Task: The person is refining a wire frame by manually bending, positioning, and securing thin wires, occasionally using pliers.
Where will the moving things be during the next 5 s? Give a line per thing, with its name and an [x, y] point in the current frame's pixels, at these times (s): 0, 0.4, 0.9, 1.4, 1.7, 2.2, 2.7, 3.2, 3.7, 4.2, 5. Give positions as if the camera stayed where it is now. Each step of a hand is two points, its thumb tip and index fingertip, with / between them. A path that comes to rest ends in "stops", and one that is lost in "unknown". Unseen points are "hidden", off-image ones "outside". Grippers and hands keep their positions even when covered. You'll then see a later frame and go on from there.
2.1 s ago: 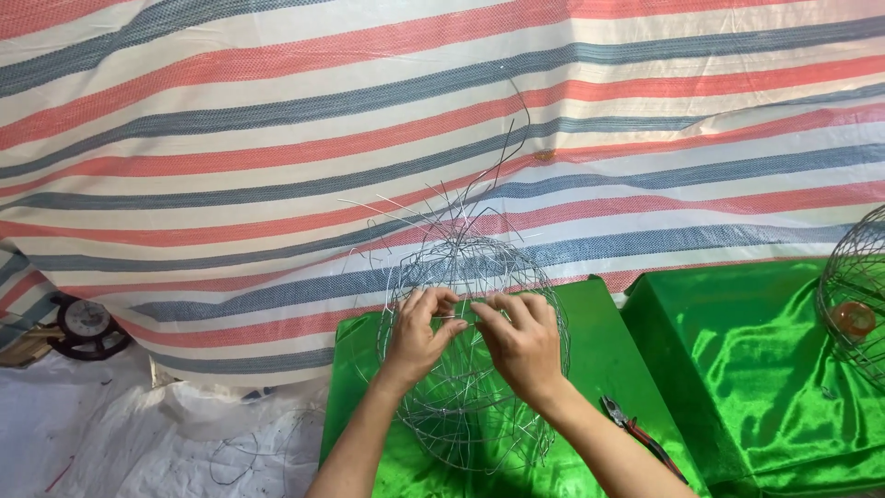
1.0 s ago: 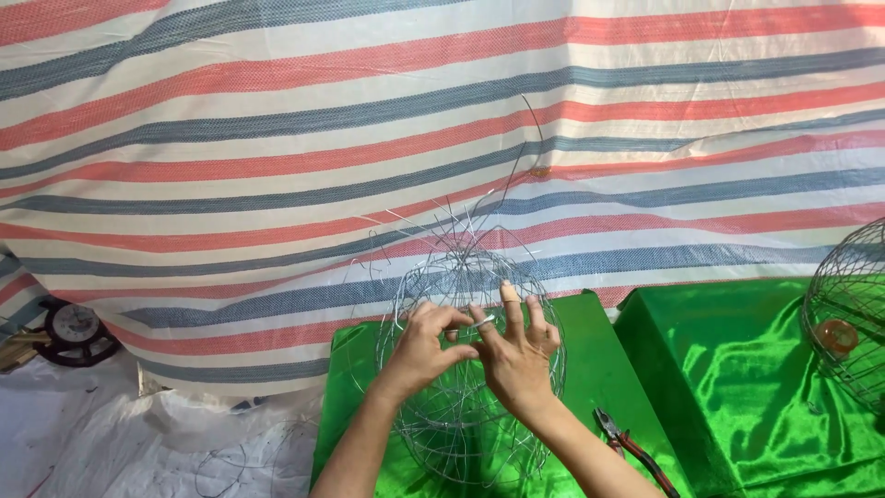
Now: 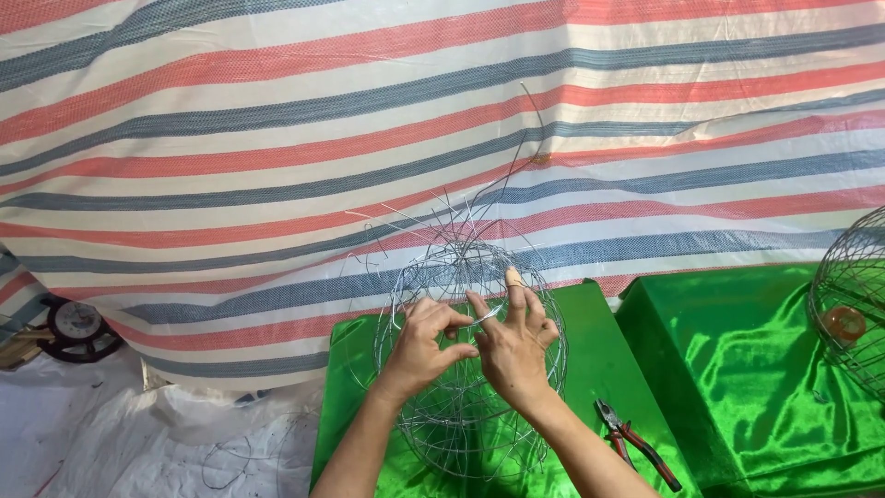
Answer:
left hand: [484, 348]/[470, 325] [485, 352]/[471, 330] [482, 348]/[472, 322] [486, 349]/[474, 323] [487, 356]/[476, 325] [482, 355]/[471, 332] [479, 349]/[472, 332] [470, 347]/[475, 316] [474, 336]/[473, 335] [469, 323]/[467, 334] [445, 352]/[444, 340]
right hand: [484, 334]/[471, 299] [488, 334]/[473, 308] [489, 331]/[470, 309] [490, 335]/[473, 308] [488, 342]/[473, 298] [476, 340]/[476, 342] [474, 363]/[480, 372] [474, 363]/[481, 357] [454, 326]/[452, 329] [452, 301]/[457, 298] [621, 461]/[633, 459]

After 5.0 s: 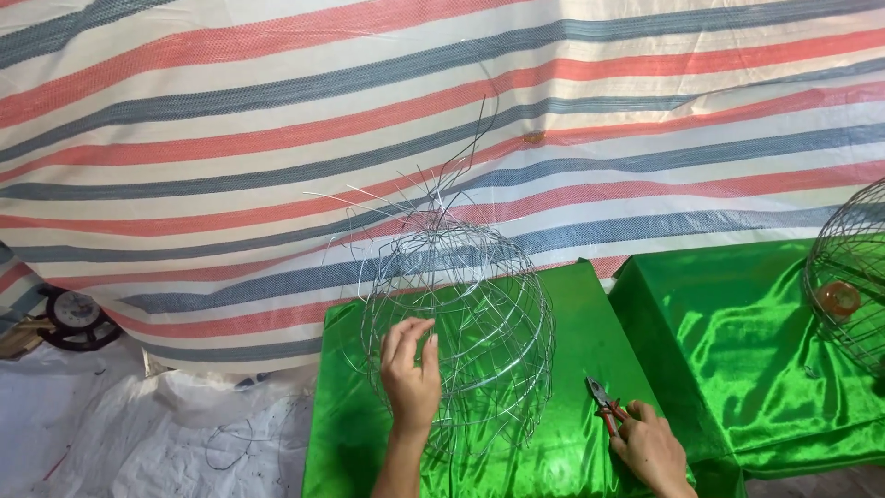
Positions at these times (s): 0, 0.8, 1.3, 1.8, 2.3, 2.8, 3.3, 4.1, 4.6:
red-handled pliers: [613, 414] [539, 338] [491, 302] [481, 299] [485, 299] [597, 340] [600, 417] stops
left hand: [432, 336]/[430, 324] [422, 333]/[416, 326] [456, 336]/[443, 319] [451, 332]/[446, 334] [447, 332]/[448, 336] [426, 323]/[424, 308] [444, 295]/[447, 280] [404, 314]/[405, 300] [398, 318]/[397, 300]
right hand: [612, 440]/[623, 438] [567, 352]/[532, 318] [511, 302]/[485, 281] [500, 292]/[457, 277] [478, 308]/[502, 281] [624, 357]/[604, 329] [590, 440]/[613, 408] [507, 303]/[502, 296] [513, 285]/[512, 274]

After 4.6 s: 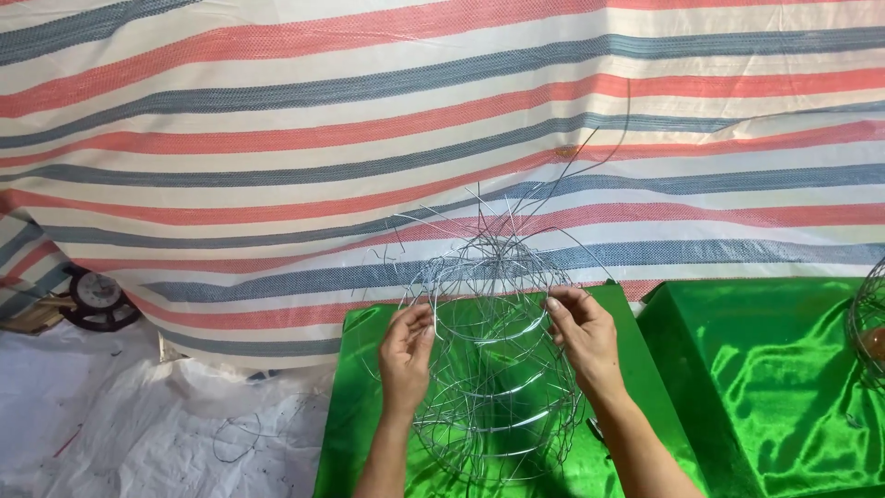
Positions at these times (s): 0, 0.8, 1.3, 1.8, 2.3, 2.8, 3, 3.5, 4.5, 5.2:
silver wire frame with loose ends: [492, 360] [487, 354] [490, 350] [519, 361] [522, 388] [515, 386] [513, 385] [510, 388] stops
left hand: [429, 329]/[428, 310] [468, 311]/[454, 287] [471, 291]/[465, 299] [439, 316]/[444, 329] [463, 356]/[445, 340] [520, 384]/[510, 361] [514, 374]/[511, 362] [513, 377]/[511, 366] [503, 381]/[489, 381] [504, 370]/[497, 376]
right hand: [550, 304]/[549, 292] [529, 334]/[523, 317] [610, 424]/[623, 398] [663, 416]/[676, 389] [622, 346]/[614, 325] [565, 286]/[561, 283] [563, 286]/[561, 281] [553, 284]/[556, 286] [553, 370]/[552, 367] [538, 374]/[529, 369]

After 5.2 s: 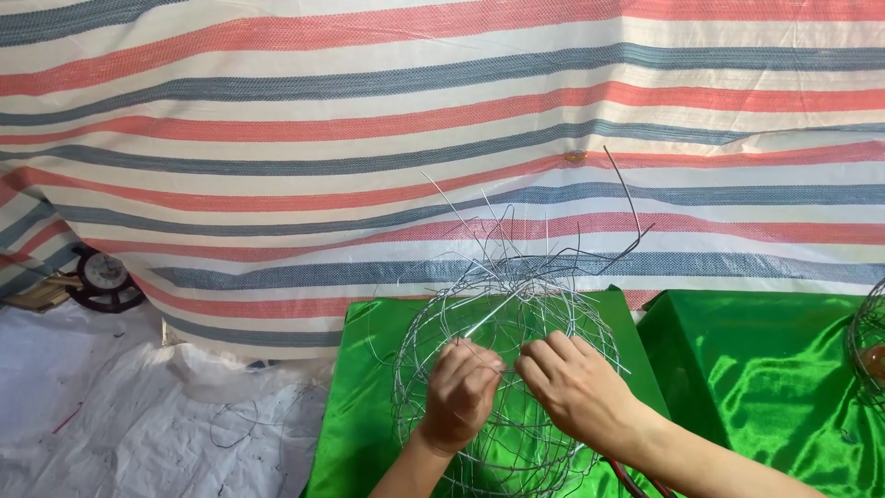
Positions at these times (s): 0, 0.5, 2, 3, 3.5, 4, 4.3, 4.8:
left hand: [503, 364]/[495, 369] [503, 377]/[503, 369] [453, 362]/[454, 355] [449, 381]/[438, 379] [445, 378]/[425, 375] [452, 381]/[424, 386] [448, 372]/[433, 370] [453, 382]/[422, 389]
right hand: [536, 370]/[527, 365] [568, 382]/[539, 370] [557, 404]/[561, 388] [510, 431]/[532, 431] [509, 427]/[528, 422] [517, 429]/[513, 422] [504, 415]/[515, 408] [503, 412]/[528, 420]

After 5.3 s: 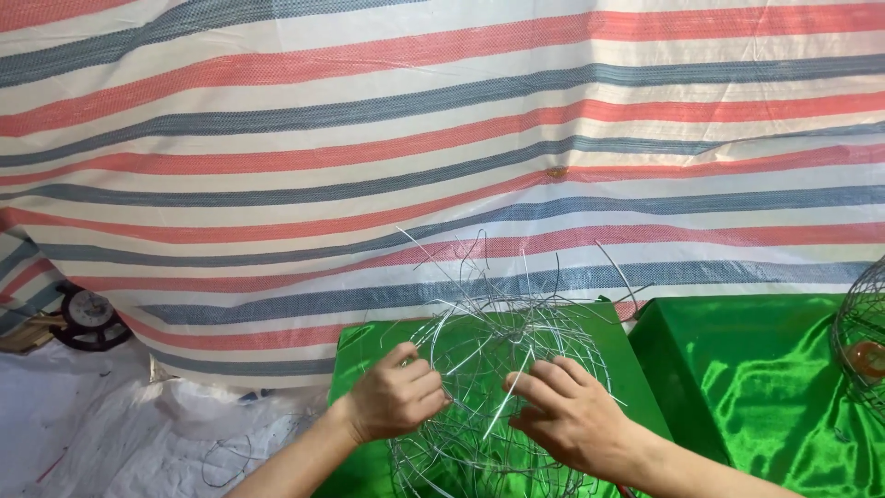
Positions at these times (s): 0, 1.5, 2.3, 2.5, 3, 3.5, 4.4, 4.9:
left hand: [455, 394]/[430, 400] [448, 394]/[420, 400] [439, 388]/[408, 396] [441, 389]/[406, 395] [444, 394]/[410, 403] [442, 385]/[420, 385] [511, 386]/[509, 360] [518, 382]/[515, 375]
right hand: [507, 428]/[520, 420] [548, 417]/[570, 433] [540, 411]/[580, 423] [555, 411]/[594, 420] [578, 424]/[615, 434] [579, 387]/[603, 386] [561, 350]/[552, 333] [553, 353]/[540, 360]

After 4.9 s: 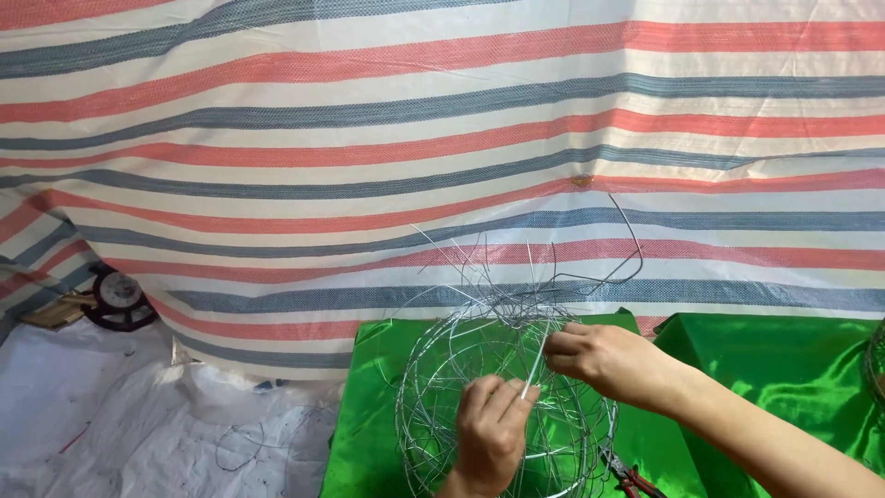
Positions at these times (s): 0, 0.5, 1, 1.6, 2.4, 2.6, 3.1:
left hand: [533, 391]/[530, 384] [538, 393]/[532, 389] [457, 396]/[457, 387] [453, 384]/[466, 373] [432, 370]/[429, 363] [432, 377]/[447, 349] [448, 360]/[448, 328]
right hand: [570, 364]/[556, 370] [571, 363]/[562, 370] [558, 384]/[565, 381] [568, 390]/[573, 388] [556, 393]/[563, 393] [561, 396]/[564, 396] [563, 393]/[557, 380]

